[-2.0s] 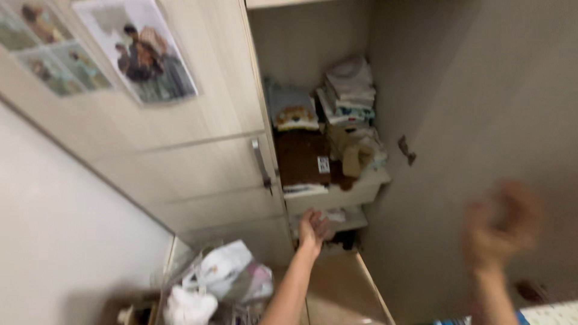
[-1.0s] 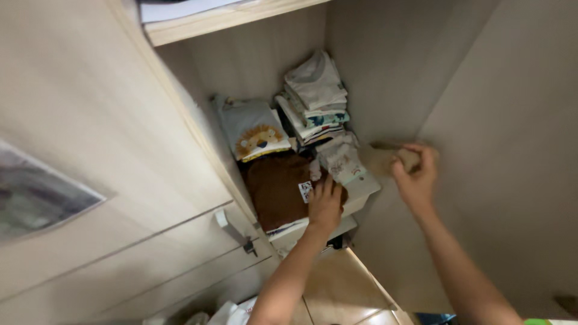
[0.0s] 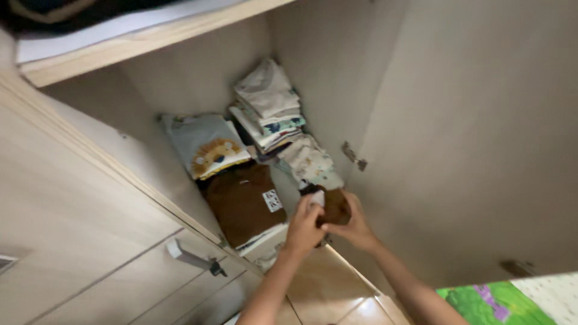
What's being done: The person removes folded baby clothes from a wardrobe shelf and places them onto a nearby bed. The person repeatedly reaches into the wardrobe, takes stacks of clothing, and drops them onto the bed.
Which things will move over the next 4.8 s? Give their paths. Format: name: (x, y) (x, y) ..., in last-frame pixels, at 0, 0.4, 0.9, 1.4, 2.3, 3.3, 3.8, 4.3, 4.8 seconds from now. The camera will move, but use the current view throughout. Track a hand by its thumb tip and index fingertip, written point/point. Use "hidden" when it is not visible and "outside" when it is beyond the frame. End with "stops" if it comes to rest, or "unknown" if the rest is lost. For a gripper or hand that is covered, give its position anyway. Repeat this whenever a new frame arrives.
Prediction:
tan knit garment: (379, 276) (422, 319) outside (554, 312) (501, 283) stops
small brown knit garment: (335, 207) (461, 297) outside (533, 296) (474, 272) stops
white and black rolled socks: (315, 197) (432, 286) outside outside outside hidden hidden hidden hidden
mint and cream clothes stack: (310, 162) (310, 162) (310, 162) (310, 162) (310, 162) (301, 155) (328, 199) (413, 318) (520, 292)
left hand: (327, 225)/(323, 210) (438, 305)/(430, 266) (575, 320)/(564, 301) (577, 262)/(563, 259) (567, 282)/(564, 268) (294, 226)/(302, 223) (309, 214)/(319, 215) (403, 301)/(407, 309) (506, 299)/(488, 284)
right hand: (326, 226)/(339, 191) (442, 294)/(446, 270) outside outside outside (314, 180)/(294, 162) (334, 215)/(334, 189) outside/(410, 301) outside/(572, 312)

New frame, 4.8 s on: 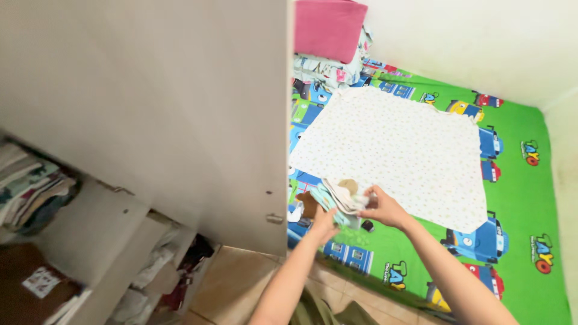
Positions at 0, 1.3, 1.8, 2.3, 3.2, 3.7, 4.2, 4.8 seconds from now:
mint and cream clothes stack: (339, 200) hidden hidden hidden (327, 196) stops
clothes stack topped with brown shirt: (32, 287) (11, 303) (24, 290) (60, 296) (375, 212) (362, 142) (340, 175) (340, 175)
left hand: (335, 211)/(326, 205) (97, 311)/(94, 306) (104, 306)/(109, 296) outside/(89, 302) (361, 217)/(352, 210) (341, 135)/(310, 137) (345, 189)/(339, 189) (140, 272)/(151, 261)
right hand: (360, 216)/(363, 197) outside/(24, 313) (66, 296)/(31, 294) (142, 273)/(130, 241) (388, 210)/(394, 198) (389, 129)/(406, 112) (362, 192)/(357, 191) (209, 263)/(203, 254)

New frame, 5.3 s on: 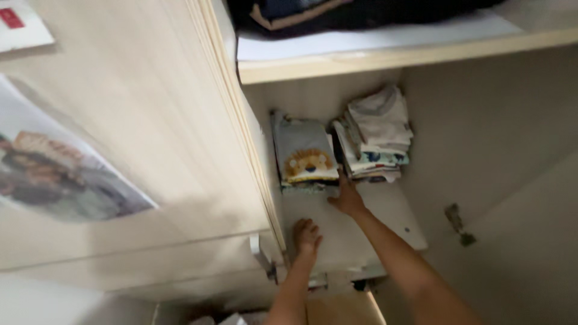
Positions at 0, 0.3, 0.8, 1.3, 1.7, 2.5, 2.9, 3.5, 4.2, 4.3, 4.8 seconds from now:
gray rolled socks: hidden (332, 209) (382, 324) outside hidden hidden hidden hidden hidden hidden hidden
gray lion shirt: (304, 152) (304, 152) (304, 152) (304, 152) (304, 152) (304, 152) (314, 155) (349, 200) outside outside outside
yellow patterned garment: hidden hidden hidden hidden hidden hidden hidden (345, 231) outside outside outside
left hand: (309, 224)/(309, 220) (308, 221)/(306, 218) (376, 291)/(377, 293) outside outside (320, 238)/(321, 233) (321, 217)/(320, 210) (334, 201)/(347, 199) outside outside outside
right hand: (329, 201)/(343, 171) (328, 217)/(339, 195) (398, 311)/(391, 307) outside outside (360, 232)/(370, 214) (322, 186)/(318, 169) (364, 225)/(361, 216) outside outside outside

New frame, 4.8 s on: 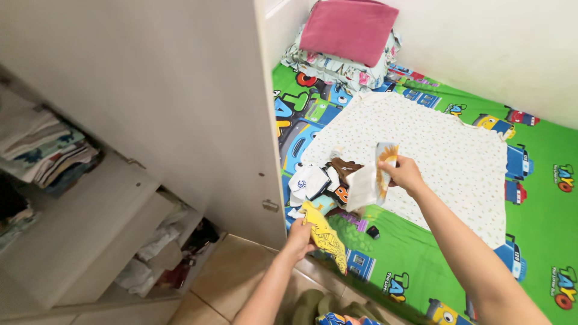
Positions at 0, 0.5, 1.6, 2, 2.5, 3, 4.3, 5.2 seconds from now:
gray lion shirt: (379, 173) (385, 178) (358, 180) (358, 180) (358, 180) (358, 180) (358, 180) hidden
yellow patterned garment: (324, 235) (329, 165) hidden hidden hidden hidden (318, 165) (318, 165)
black shirt: (9, 200) (9, 200) (9, 200) (9, 200) (2, 197) (178, 224) (420, 215) (420, 215)
blue shirt: hidden hidden hidden hidden (31, 202) (173, 235) (389, 176) (389, 176)
left hand: (313, 224)/(315, 220) (315, 172)/(305, 161) (167, 229)/(175, 224) (75, 248)/(75, 240) (48, 253)/(42, 249) (147, 239)/(149, 236) (348, 240)/(346, 236) (112, 238)/(116, 233)
right hand: (379, 166)/(382, 167) (391, 166)/(394, 157) (212, 247)/(208, 243) (47, 231)/(36, 214) (16, 212)/(16, 197) (155, 221)/(162, 218) (398, 225)/(396, 217) (102, 221)/(93, 208)

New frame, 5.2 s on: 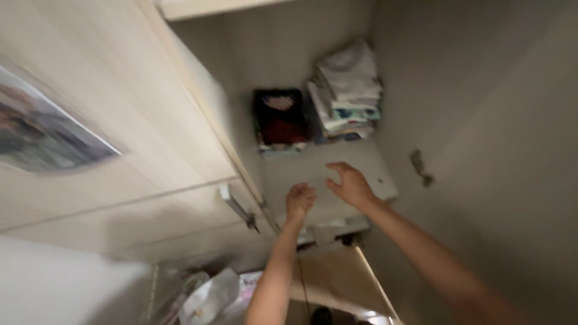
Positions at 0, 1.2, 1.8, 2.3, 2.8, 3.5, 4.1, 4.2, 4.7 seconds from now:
black and maroon shirt: (281, 117) (431, 297) outside outside outside hidden hidden hidden hidden
white garment with dark print: hidden (393, 290) outside outside outside hidden hidden hidden hidden
cream shirt: hidden (292, 127) (292, 127) (292, 127) (292, 127) (292, 127) (297, 131) (298, 131) (354, 185)
left hand: (305, 189)/(307, 186) (415, 283)/(414, 266) outside outside outside (334, 193)/(337, 192) (306, 188)/(302, 180) (306, 188)/(302, 180) (358, 190)/(351, 191)
right hand: (330, 183)/(331, 168) (417, 280)/(410, 276) outside outside outside (382, 227)/(382, 218) (300, 156)/(303, 147) (302, 153)/(306, 148) (360, 194)/(358, 195)

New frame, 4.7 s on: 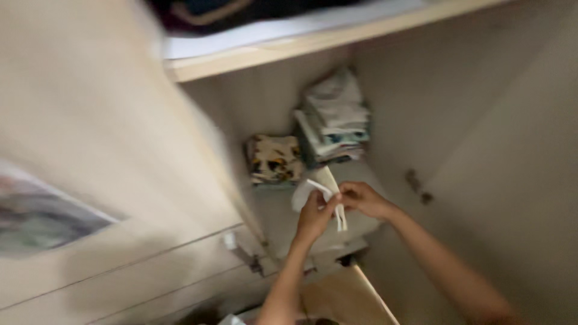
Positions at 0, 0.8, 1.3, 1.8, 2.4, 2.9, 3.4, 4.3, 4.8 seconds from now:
cream shirt: (332, 191) outside outside stops
white shirt: (310, 193) outside outside hidden hidden hidden hidden hidden hidden
beige shirt with black and orange pattern: (275, 159) (275, 159) (275, 159) (275, 159) (278, 149) (293, 171) (386, 241) outside outside
cream shirt with green print: hidden hidden hidden hidden hidden hidden (357, 250) outside outside
left hand: (336, 197)/(330, 198) outside outside (385, 255)/(385, 258) (310, 213)/(310, 208) (297, 202)/(295, 200) (358, 248)/(349, 223) outside/(565, 324) outside
right hand: (339, 199)/(338, 200) outside outside (411, 279)/(403, 266) (288, 177)/(286, 161) (310, 189)/(312, 185) (398, 240)/(400, 239) outside outside

